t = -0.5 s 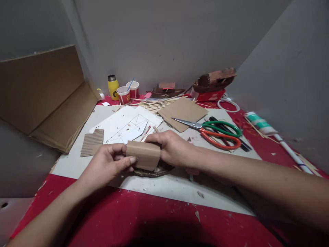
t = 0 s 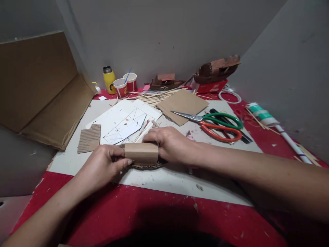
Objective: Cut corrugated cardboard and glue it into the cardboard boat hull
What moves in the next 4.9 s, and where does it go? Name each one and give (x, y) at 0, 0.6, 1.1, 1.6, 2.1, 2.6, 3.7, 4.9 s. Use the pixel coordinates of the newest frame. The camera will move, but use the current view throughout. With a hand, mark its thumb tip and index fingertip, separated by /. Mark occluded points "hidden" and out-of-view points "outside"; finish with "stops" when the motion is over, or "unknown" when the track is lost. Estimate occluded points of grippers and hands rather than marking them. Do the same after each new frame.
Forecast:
creased brown cardboard strip: (141, 153) (144, 155) (147, 158) (144, 154) (141, 152) (139, 161) (175, 171) (174, 161)
unpainted cardboard boat hull: (144, 165) (138, 165) (140, 167) (140, 166) (137, 162) (130, 171) (161, 174) hidden
left hand: (131, 161)/(128, 168) (131, 165)/(133, 176) (131, 168)/(133, 181) (132, 164)/(134, 172) (138, 169)/(136, 162) (131, 187)/(128, 176) (161, 188)/(157, 187) (164, 149)/(166, 151)
right hand: (153, 147)/(144, 150) (154, 151)/(148, 154) (153, 151)/(146, 153) (152, 149)/(146, 151) (152, 146)/(140, 145) (164, 154)/(143, 145) (194, 169)/(186, 169) (206, 192)/(180, 184)

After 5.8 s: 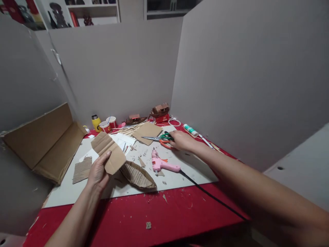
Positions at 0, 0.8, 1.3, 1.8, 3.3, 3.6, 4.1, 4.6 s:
creased brown cardboard strip: (108, 152) (103, 154) (89, 154) (96, 158) (105, 159) (105, 159) (109, 161) (108, 164)
scissors with orange and green handles: (160, 139) (170, 129) (152, 173) (144, 180) hidden (148, 181) (149, 178) (149, 181)
left hand: (112, 153)/(112, 150) (105, 150)/(105, 147) (87, 148)/(87, 141) (95, 151)/(96, 145) (104, 153)/(106, 145) (105, 153)/(108, 149) (109, 155)/(111, 149) (108, 154)/(110, 147)
right hand: (168, 143)/(168, 139) (171, 137)/(172, 137) (153, 192)/(150, 186) (141, 195)/(142, 194) unknown

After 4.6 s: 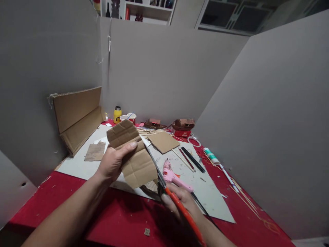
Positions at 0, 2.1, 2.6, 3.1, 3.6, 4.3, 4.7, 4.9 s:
creased brown cardboard strip: (132, 153) (152, 158) (158, 192) (136, 159) (136, 158) (138, 161) (141, 171) (142, 172)
scissors with orange and green handles: (164, 187) (194, 163) (192, 167) (174, 173) (164, 182) (165, 186) stops
left hand: (137, 143)/(137, 138) (144, 162)/(147, 160) (164, 178)/(166, 178) (141, 144)/(137, 134) (140, 145)/(137, 134) (141, 146)/(135, 134) (144, 150)/(137, 136) (146, 151)/(139, 139)
right hand: (160, 193)/(169, 204) (172, 178)/(167, 169) (174, 179)/(176, 173) (169, 189)/(166, 187) (160, 199)/(158, 195) (159, 196)/(155, 198) (158, 194)/(158, 195) (160, 195)/(160, 200)

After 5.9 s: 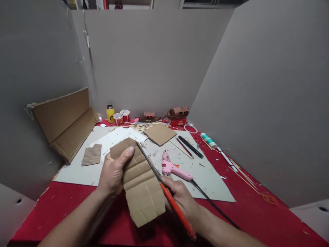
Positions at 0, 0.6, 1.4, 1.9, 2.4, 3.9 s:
creased brown cardboard strip: (138, 181) (136, 186) (76, 134) (84, 118) (80, 115) hidden
scissors with orange and green handles: (160, 182) (160, 181) (121, 214) (113, 207) (113, 207) (116, 205)
left hand: (134, 146)/(130, 143) (138, 153)/(136, 148) (53, 126)/(62, 122) (70, 124)/(63, 124) (64, 128)/(61, 127) unknown
right hand: (155, 191)/(155, 195) (154, 190)/(159, 194) (131, 227)/(140, 218) (124, 183)/(131, 180) unknown

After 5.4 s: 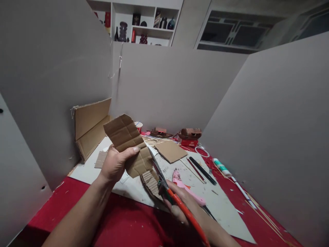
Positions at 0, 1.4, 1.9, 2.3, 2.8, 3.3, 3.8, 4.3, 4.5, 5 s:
creased brown cardboard strip: (129, 145) (137, 150) (140, 156) (140, 157) (145, 162) (133, 151) (161, 202) (171, 164) (170, 163) (136, 147)
scissors with orange and green handles: hidden (169, 190) (168, 190) (168, 190) (170, 190) (189, 197) (203, 177) (235, 173) (216, 174) (189, 172)
left hand: (140, 147)/(137, 135) (147, 153)/(145, 141) (149, 152)/(146, 140) (149, 151)/(146, 141) (155, 156)/(153, 150) (141, 148)/(143, 143) (162, 212)/(170, 208) (164, 172)/(166, 166) (170, 182)/(174, 173) (147, 150)/(144, 146)

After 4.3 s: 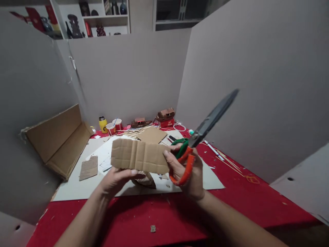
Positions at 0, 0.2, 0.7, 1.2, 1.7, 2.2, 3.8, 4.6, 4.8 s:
creased brown cardboard strip: (140, 156) (139, 155) (105, 152) (96, 154) (99, 155) (100, 153) (109, 158) (115, 162) (112, 166)
scissors with orange and green handles: (190, 145) (179, 151) (159, 157) (145, 176) (146, 176) (146, 177) (144, 177) (146, 176) (143, 178)
left hand: (136, 166)/(138, 159) (142, 173)/(145, 163) (116, 152)/(114, 147) (107, 157)/(106, 146) (109, 158)/(107, 144) (108, 157)/(108, 143) (114, 152)/(112, 144) (119, 155)/(116, 144) (110, 150)/(106, 142)
right hand: (166, 150)/(173, 151) (160, 155)/(167, 156) (150, 167)/(155, 167) (144, 189)/(145, 189) (145, 187)/(148, 188) (144, 187)/(148, 191) (140, 186)/(146, 188) (142, 184)/(147, 189) (139, 187)/(146, 192)

